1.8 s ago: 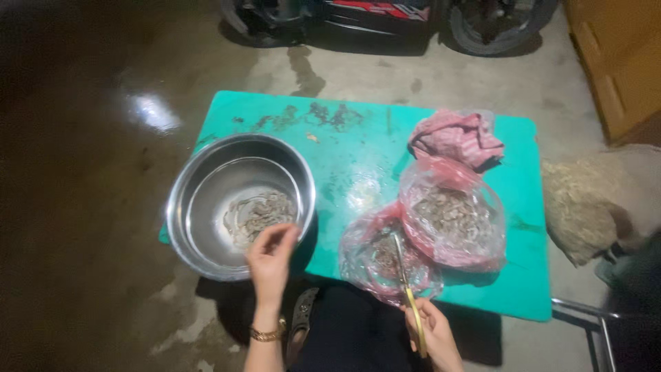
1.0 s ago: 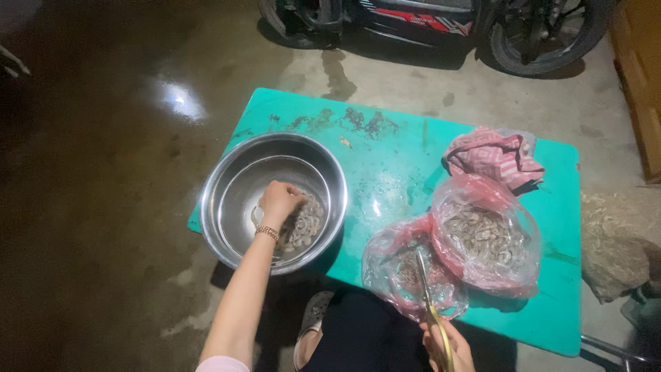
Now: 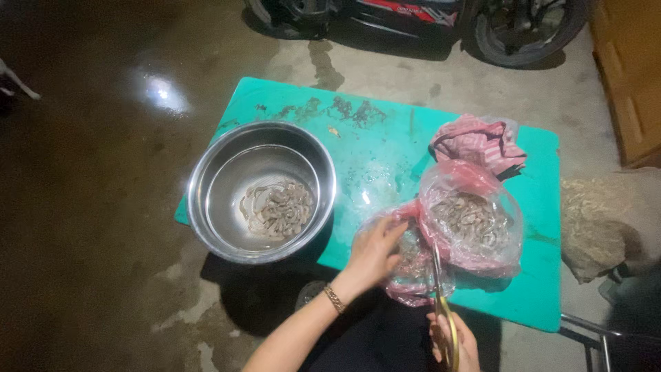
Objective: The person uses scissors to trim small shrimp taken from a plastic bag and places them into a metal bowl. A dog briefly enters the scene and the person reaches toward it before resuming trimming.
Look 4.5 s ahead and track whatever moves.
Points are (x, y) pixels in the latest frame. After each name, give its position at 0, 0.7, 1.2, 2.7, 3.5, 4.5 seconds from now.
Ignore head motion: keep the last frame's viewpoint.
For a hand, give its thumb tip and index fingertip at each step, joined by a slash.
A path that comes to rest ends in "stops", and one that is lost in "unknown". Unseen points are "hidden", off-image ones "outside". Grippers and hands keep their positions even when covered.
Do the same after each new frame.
gold-handled scissors: (442, 302) (432, 298) (429, 299) (408, 312) (414, 292) (427, 307)
small grey shrimp: hidden (296, 194) (295, 177) (390, 253) (297, 221) hidden
left hand: (399, 258)/(406, 226) (297, 190)/(293, 187) (292, 179)/(291, 173) (386, 251)/(386, 247) (298, 222)/(295, 214) (392, 262)/(398, 242)
right hand: (441, 316)/(430, 314) (431, 316)/(422, 315) (427, 316)/(418, 313) (402, 333)/(405, 332) (402, 319)/(429, 317) (421, 331)/(450, 319)

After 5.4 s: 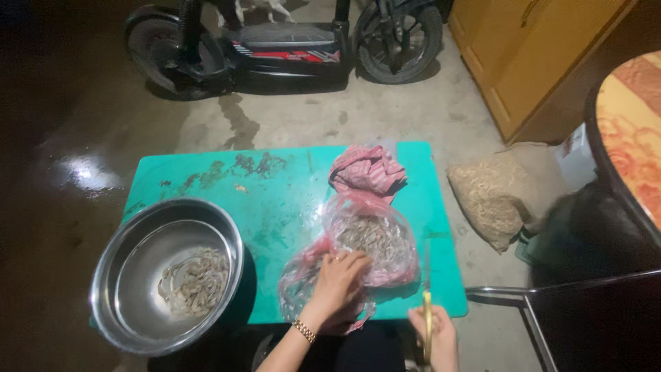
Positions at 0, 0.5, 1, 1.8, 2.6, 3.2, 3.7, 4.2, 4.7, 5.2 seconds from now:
gold-handled scissors: (428, 298) (414, 209) (442, 243) (388, 254) (414, 300) (410, 311) (405, 317) (390, 323) (359, 332) (353, 327)
pink plastic bag of shrimp: (372, 240) (369, 225) (376, 239) (375, 244) stops
small grey shrimp: hidden hidden hidden hidden hidden hidden (351, 250) (354, 232) (316, 276) (321, 285)
left hand: (356, 285)/(367, 261) (344, 238)/(346, 227) (380, 300)/(377, 281) (333, 258)/(329, 237) (358, 265)/(349, 259) (349, 250)/(346, 248) (361, 263)/(352, 256) (354, 236)/(349, 233) (315, 282)/(311, 274) (320, 289)/(316, 284)
right hand: (410, 314)/(417, 311) (399, 227)/(408, 228) (416, 252)/(424, 251) (378, 262)/(379, 250) (402, 310)/(400, 313) (402, 327)/(403, 329) (395, 334)/(397, 336) (383, 348)/(384, 346) (355, 355)/(355, 343) (354, 344)/(350, 347)

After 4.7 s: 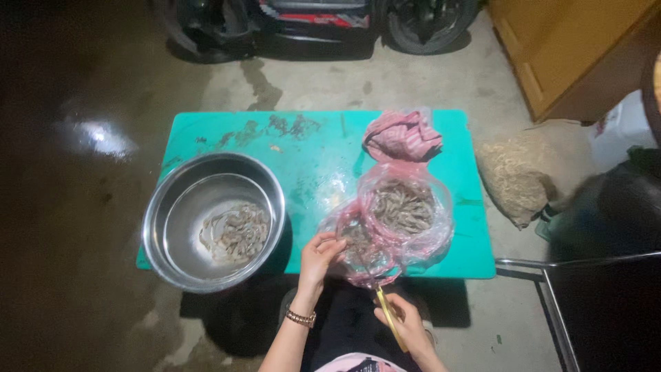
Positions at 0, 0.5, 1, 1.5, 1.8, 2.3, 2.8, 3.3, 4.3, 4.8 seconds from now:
small grey shrimp: hidden hidden hidden hidden hidden hidden (392, 187) (372, 197) (343, 254) (344, 250)
left hand: (342, 244)/(338, 237) (346, 251)/(342, 247) (347, 251)/(345, 246) (334, 247)/(330, 238) (259, 233)/(234, 214) (385, 205)/(386, 199) (398, 191)/(395, 187) (370, 202)/(369, 196) (341, 254)/(341, 252) (341, 254)/(340, 250)
right hand: (376, 313)/(376, 304) (377, 303)/(372, 306) (377, 302)/(379, 307) (384, 294)/(379, 300) (385, 296)/(381, 304) (386, 300)/(381, 308) (380, 304)/(377, 311) (388, 303)/(383, 307) (380, 298)/(368, 298) (363, 315)/(370, 306)

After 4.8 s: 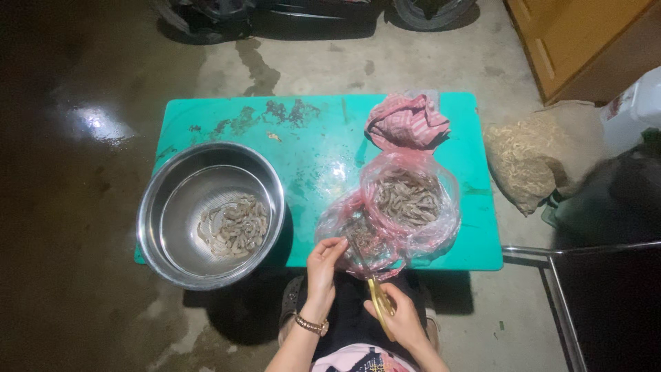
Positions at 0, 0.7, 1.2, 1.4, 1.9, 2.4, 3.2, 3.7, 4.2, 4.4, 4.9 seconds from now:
gold-handled scissors: (373, 283) (372, 278) (376, 275) (375, 275) (377, 278) (380, 276) (392, 276) (392, 276) (376, 278) (377, 277) (380, 269)
small grey shrimp: (346, 241) (350, 241) (350, 241) (350, 241) (342, 238) (269, 221) hidden hidden hidden hidden hidden
small grey shrimp: hidden hidden hidden hidden hidden hidden (382, 170) (361, 218) (354, 240) (352, 240) hidden
left hand: (343, 244)/(342, 240) (348, 245)/(346, 241) (349, 246)/(349, 242) (349, 246)/(348, 242) (341, 241)/(340, 236) (271, 224)/(268, 216) (377, 173)/(386, 169) (358, 222)/(357, 218) (350, 245)/(351, 243) (350, 243)/(350, 240) (281, 214)/(276, 202)
right hand: (366, 306)/(373, 296) (368, 291)/(370, 293) (374, 290)/(370, 289) (374, 289)/(371, 290) (376, 292)/(371, 294) (381, 290)/(373, 294) (390, 291)/(382, 297) (389, 294)/(383, 286) (372, 293)/(371, 294) (378, 293)/(375, 300) (382, 283)/(374, 290)

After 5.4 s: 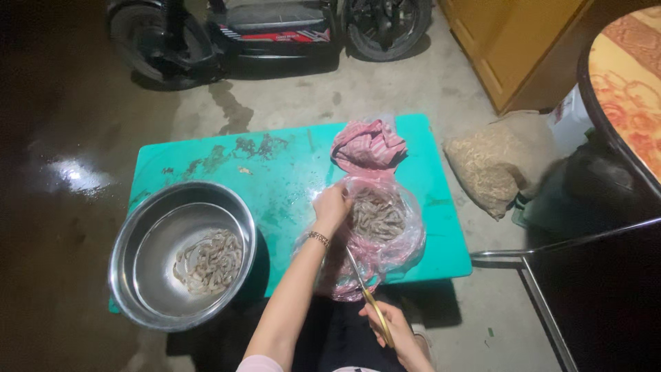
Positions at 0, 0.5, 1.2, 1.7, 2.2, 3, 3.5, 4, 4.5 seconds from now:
gold-handled scissors: (369, 297) (374, 288) (379, 285) (361, 301) (357, 301) (361, 294) (367, 299) (367, 295) (357, 295)
small grey shrimp: hidden (349, 189) (368, 188) (330, 256) (330, 268) hidden hidden hidden hidden
small grey shrimp: hidden hidden hidden hidden hidden hidden (344, 220) (340, 253) (330, 261)
left hand: (350, 197)/(346, 193) (348, 199)/(347, 185) (365, 192)/(366, 187) (328, 260)/(325, 252) (328, 271)/(327, 266) (294, 248)/(293, 240) (344, 232)/(341, 223) (339, 260)/(336, 254) (329, 267)/(327, 262)
right hand: (369, 308)/(362, 316) (376, 301)/(367, 308) (381, 299)/(370, 302) (361, 318)/(354, 314) (354, 317)/(354, 321) (363, 307)/(358, 314) (367, 313)/(362, 321) (365, 312)/(361, 310) (356, 308)/(353, 313)

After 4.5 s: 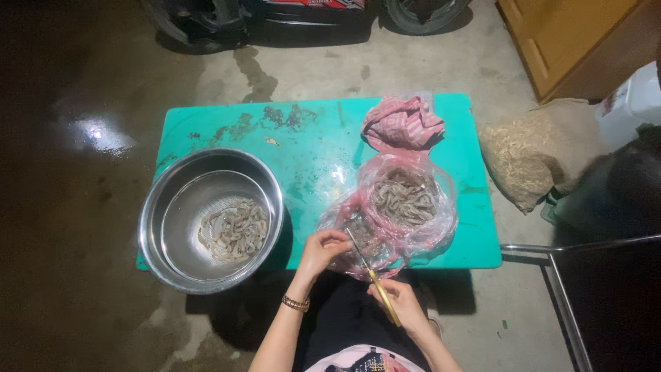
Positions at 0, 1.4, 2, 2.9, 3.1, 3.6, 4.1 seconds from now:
small grey shrimp: hidden (373, 181) (356, 226) (353, 244) stops
left hand: (348, 246)/(347, 241) (372, 189)/(372, 180) (351, 232)/(351, 226) (352, 246)/(351, 243) stops
right hand: (373, 289)/(369, 294) (380, 294)/(380, 301) (383, 292)/(377, 283) (370, 295)/(366, 287) (364, 297)/(367, 286) (365, 295)/(371, 289) (370, 292)/(371, 292)

